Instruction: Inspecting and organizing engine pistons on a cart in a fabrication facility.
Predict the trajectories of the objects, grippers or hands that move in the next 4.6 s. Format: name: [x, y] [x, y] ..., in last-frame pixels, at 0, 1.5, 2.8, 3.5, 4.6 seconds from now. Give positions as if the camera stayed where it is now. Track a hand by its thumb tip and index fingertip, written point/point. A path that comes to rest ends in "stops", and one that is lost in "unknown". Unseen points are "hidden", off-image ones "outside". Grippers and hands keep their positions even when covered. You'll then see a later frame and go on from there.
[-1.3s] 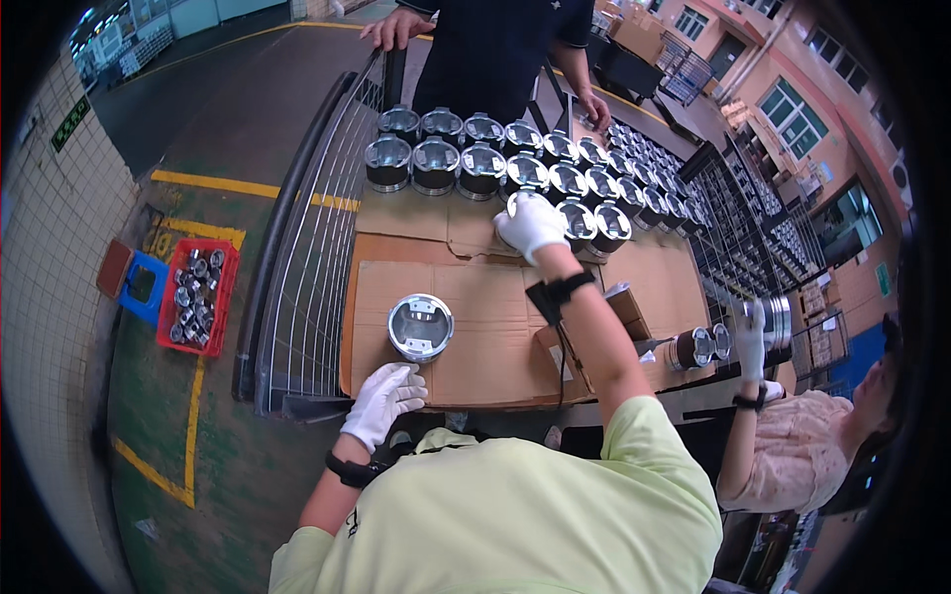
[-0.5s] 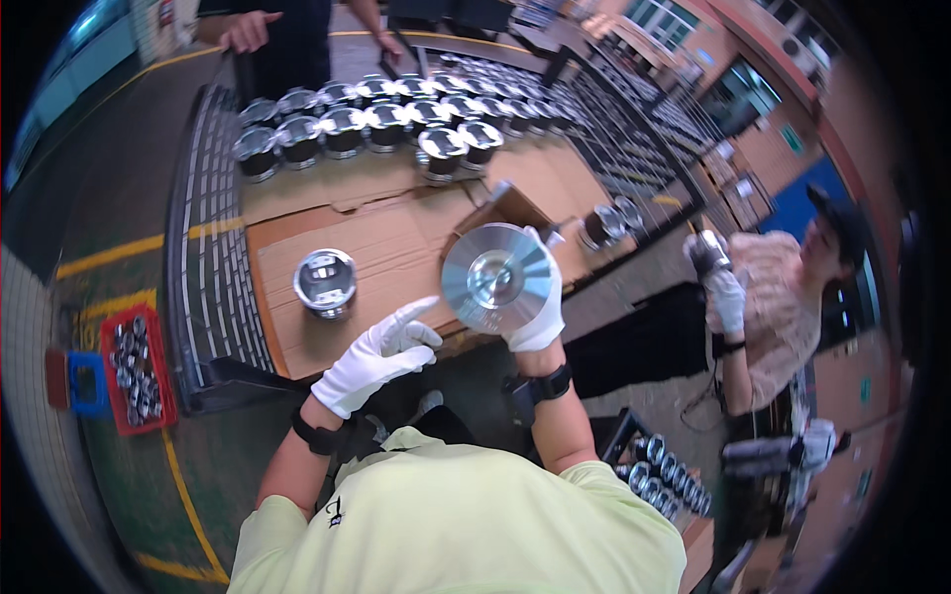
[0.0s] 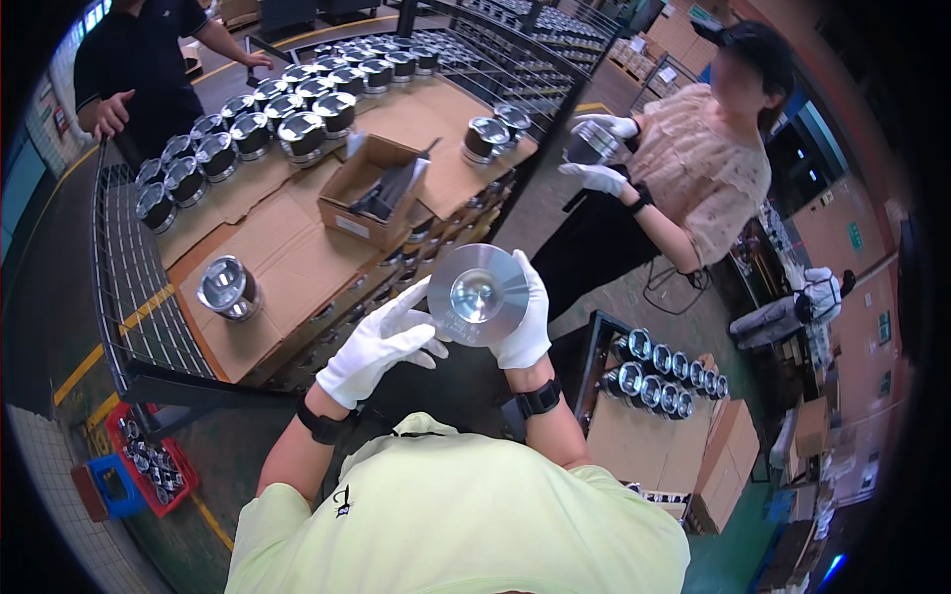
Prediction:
metal piston with dark skirt: [477, 296] [461, 311] [449, 335] [292, 281] [193, 253]
left hand: [431, 331]/[436, 288] [435, 319]/[434, 253] [366, 296]/[452, 279] [252, 297]/[295, 270] [292, 345]/[294, 328]
right hand: [520, 255]/[495, 255] [501, 285]/[482, 268] [536, 304]/[505, 252] [293, 316]/[266, 211] [252, 143]/[230, 155]

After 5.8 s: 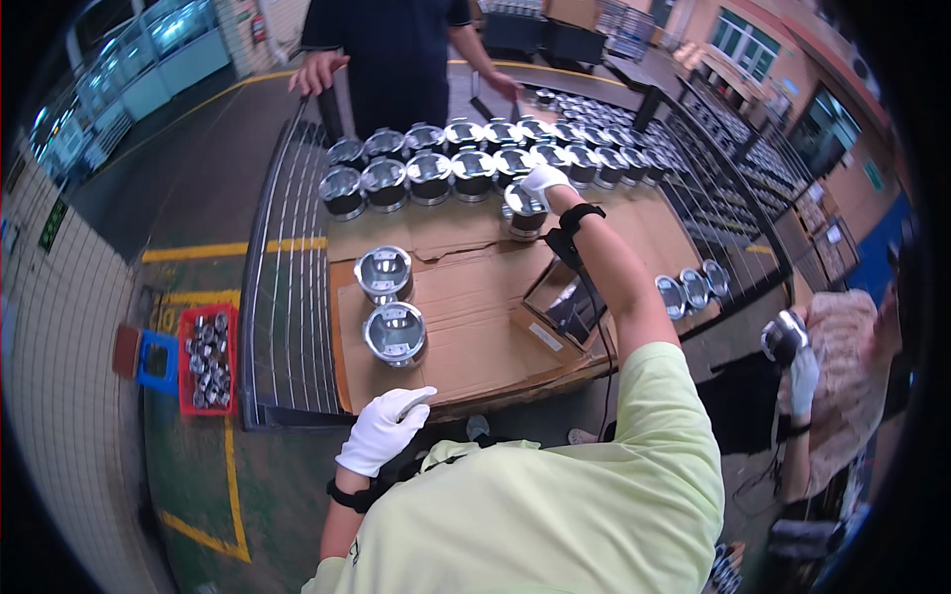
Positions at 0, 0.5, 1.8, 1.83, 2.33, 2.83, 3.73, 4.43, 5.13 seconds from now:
metal piston with dark skirt: [525, 208] [540, 208] [621, 498] [617, 502] [561, 510] [553, 487] [551, 496] [547, 476] [537, 498]
left hand: [426, 408]/[430, 390] [463, 409]/[472, 387] [556, 529]/[583, 472] [558, 529]/[582, 475] [538, 490]/[574, 492] [527, 476]/[566, 477] [538, 496]/[558, 429] [528, 479]/[546, 427] [509, 487]/[527, 453]
right hand: [523, 182]/[524, 181] [561, 166]/[540, 175] [649, 494]/[636, 473] [654, 496]/[642, 479] [620, 508]/[616, 499] [609, 485]/[610, 468] [587, 486]/[592, 468] [626, 487]/[602, 451] [615, 521]/[600, 486]

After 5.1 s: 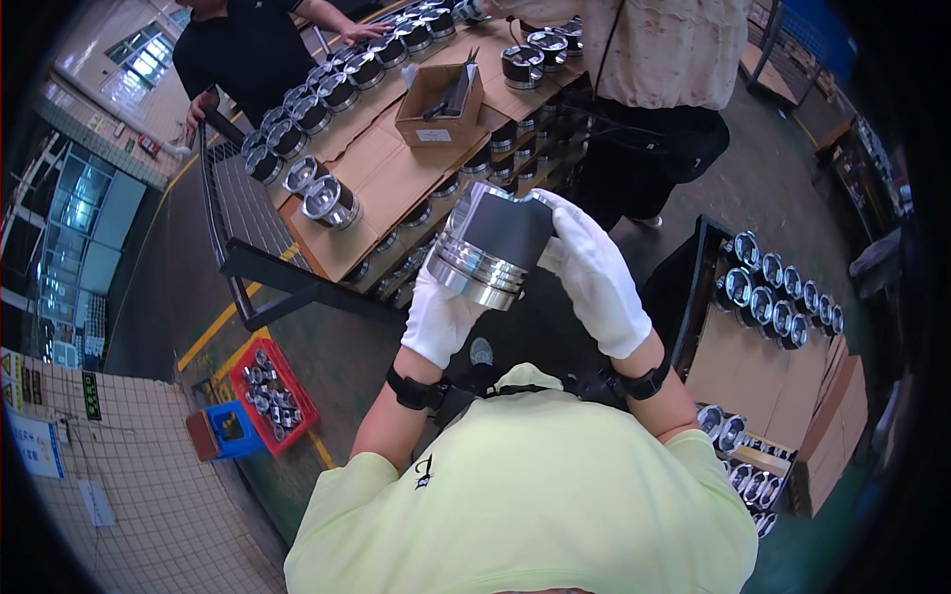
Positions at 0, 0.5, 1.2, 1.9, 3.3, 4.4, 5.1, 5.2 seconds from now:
metal piston with dark skirt: [490, 247] [443, 242] [415, 225] [369, 159] stops
metal piston with dark skirt: [337, 92] [337, 92] [337, 92] [337, 92] [442, 213] [537, 236] [419, 232] [420, 229]
left hand: [469, 258]/[474, 226] [392, 218]/[455, 196] [405, 203]/[439, 187] [398, 268]/[411, 259] [434, 219]/[461, 191] [491, 191]/[508, 206] [416, 251]/[422, 240] [414, 251]/[422, 239]
right hand: [563, 213]/[532, 197] [484, 208]/[455, 178] [449, 253]/[396, 179] [402, 158]/[380, 143] [497, 232]/[496, 205] [553, 192]/[521, 200] [497, 127]/[502, 129] [498, 109]/[500, 108]

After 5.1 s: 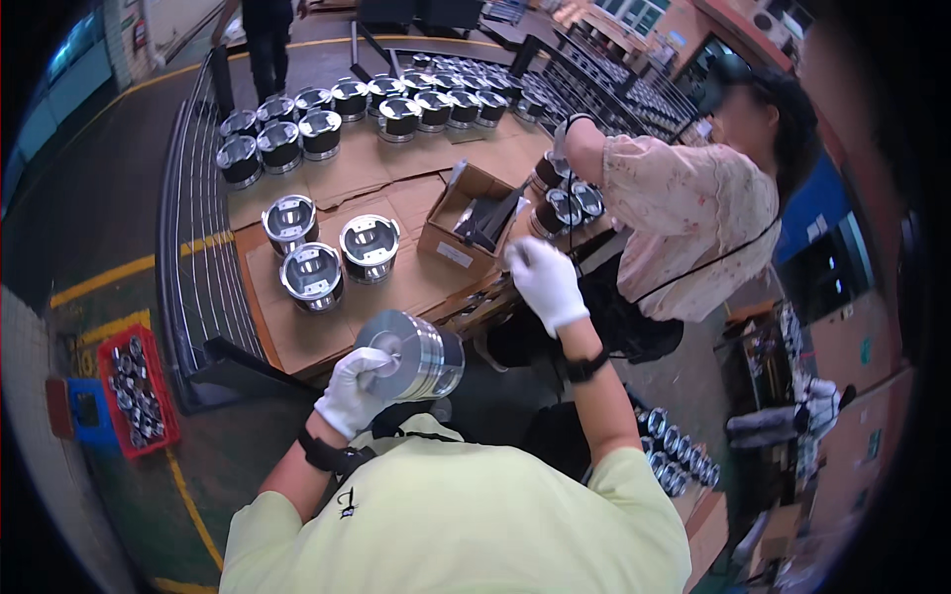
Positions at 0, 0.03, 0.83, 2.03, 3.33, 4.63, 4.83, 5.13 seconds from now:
metal piston with dark skirt: [409, 358] [411, 356] [387, 387] [482, 485] [477, 475] stops
flat metal file: [508, 205] [508, 205] [514, 203] [563, 485] [537, 493] stops
left hand: [382, 363]/[389, 352] [380, 363]/[389, 352] [369, 388]/[379, 377] [482, 487]/[493, 478] [478, 472]/[489, 472] stops
right hand: [508, 267]/[509, 268] [512, 246]/[512, 243] [542, 184]/[542, 181] [555, 498]/[551, 481] [533, 504]/[534, 490] [528, 506]/[529, 495] stops

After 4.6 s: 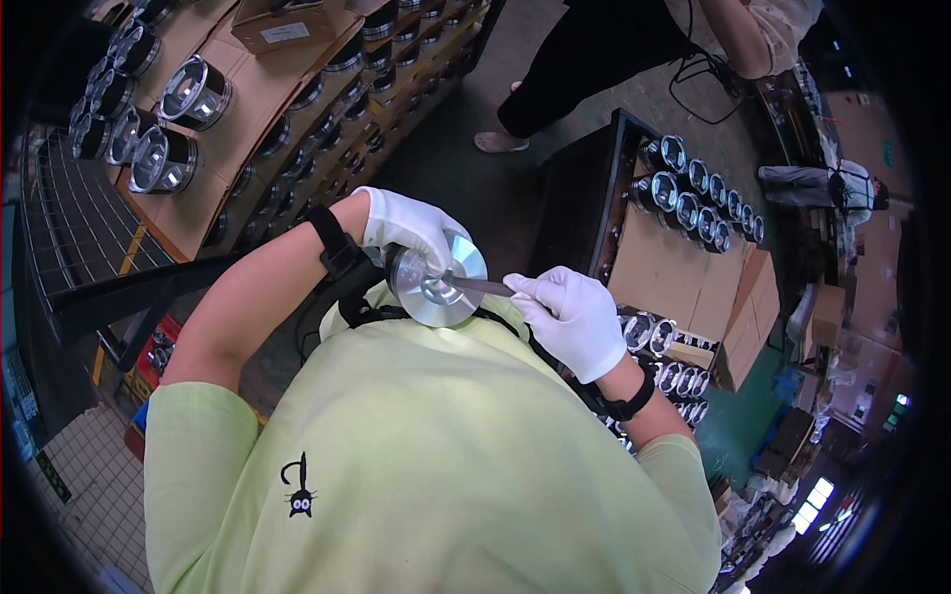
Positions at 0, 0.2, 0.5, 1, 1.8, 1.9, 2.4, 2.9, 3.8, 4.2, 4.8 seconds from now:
metal piston with dark skirt: [437, 278] [437, 275] [440, 281] [438, 270] [448, 275] [448, 277] [437, 277] [396, 233] [311, 132] [323, 108] [325, 130]
flat metal file: [517, 291] [517, 288] [523, 296] [539, 273] [543, 284] [555, 292] [537, 285] [571, 144] outside outside outside
left hand: [442, 279]/[465, 267] [442, 278]/[466, 266] [440, 280]/[469, 270] [434, 269]/[466, 260] [449, 276]/[470, 264] [448, 275]/[471, 263] [435, 275]/[466, 262] [387, 231]/[427, 209] [297, 131]/[286, 109] [305, 113]/[311, 96] [306, 145]/[308, 113]
right hand: [519, 303]/[517, 287] [520, 300]/[517, 284] [526, 305]/[522, 290] [532, 285]/[527, 272] [530, 292]/[527, 278] [534, 296]/[531, 282] [523, 290]/[518, 276] [569, 161]/[564, 137] outside outside/[379, 10] outside

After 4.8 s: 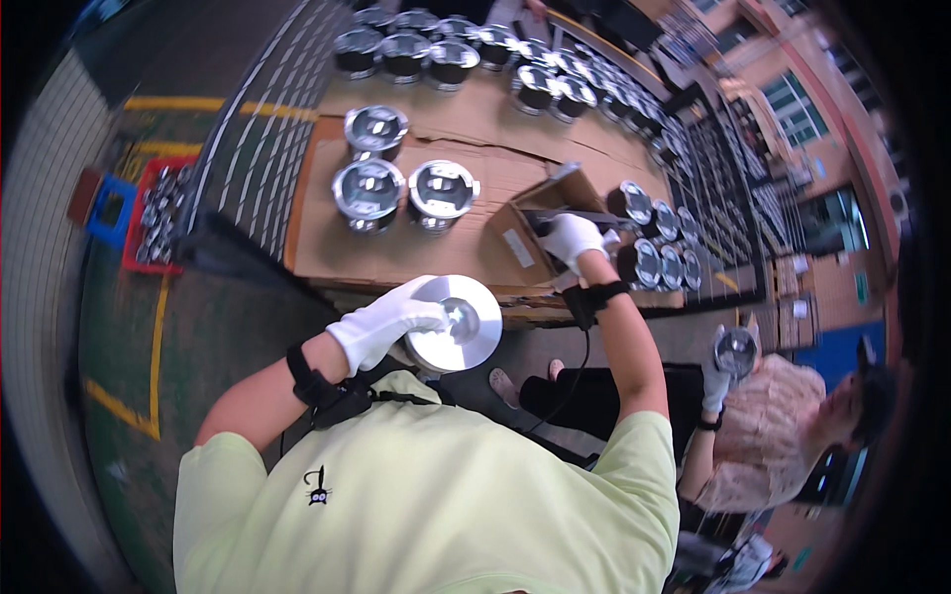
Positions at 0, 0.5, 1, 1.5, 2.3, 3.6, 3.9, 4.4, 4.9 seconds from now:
metal piston with dark skirt: [452, 324] [457, 334] [452, 339] [450, 348] [454, 353] [437, 341] [437, 355] [436, 393] [431, 406]
flat metal file: [587, 215] [587, 215] [587, 215] [587, 215] hidden [601, 201] [651, 187] [540, 394] [528, 398]
dark sandpaper piece: [547, 227] [496, 310] [478, 312] [474, 308] [567, 216] [548, 224] stops
left hand: [439, 325]/[451, 295] [457, 332]/[471, 301] [448, 341]/[469, 317] [448, 345]/[469, 325] [451, 356]/[471, 322] [421, 342]/[440, 303] [429, 347]/[445, 317] [424, 391]/[468, 355] [422, 408]/[465, 366]
right hand: [542, 238]/[551, 232] [496, 318]/[497, 298] [479, 326]/[492, 301] [472, 332]/[486, 306] [585, 221]/[586, 209] [601, 216]/[601, 212] [674, 203]/[666, 182] [573, 397]/[549, 370] [568, 397]/[541, 375]

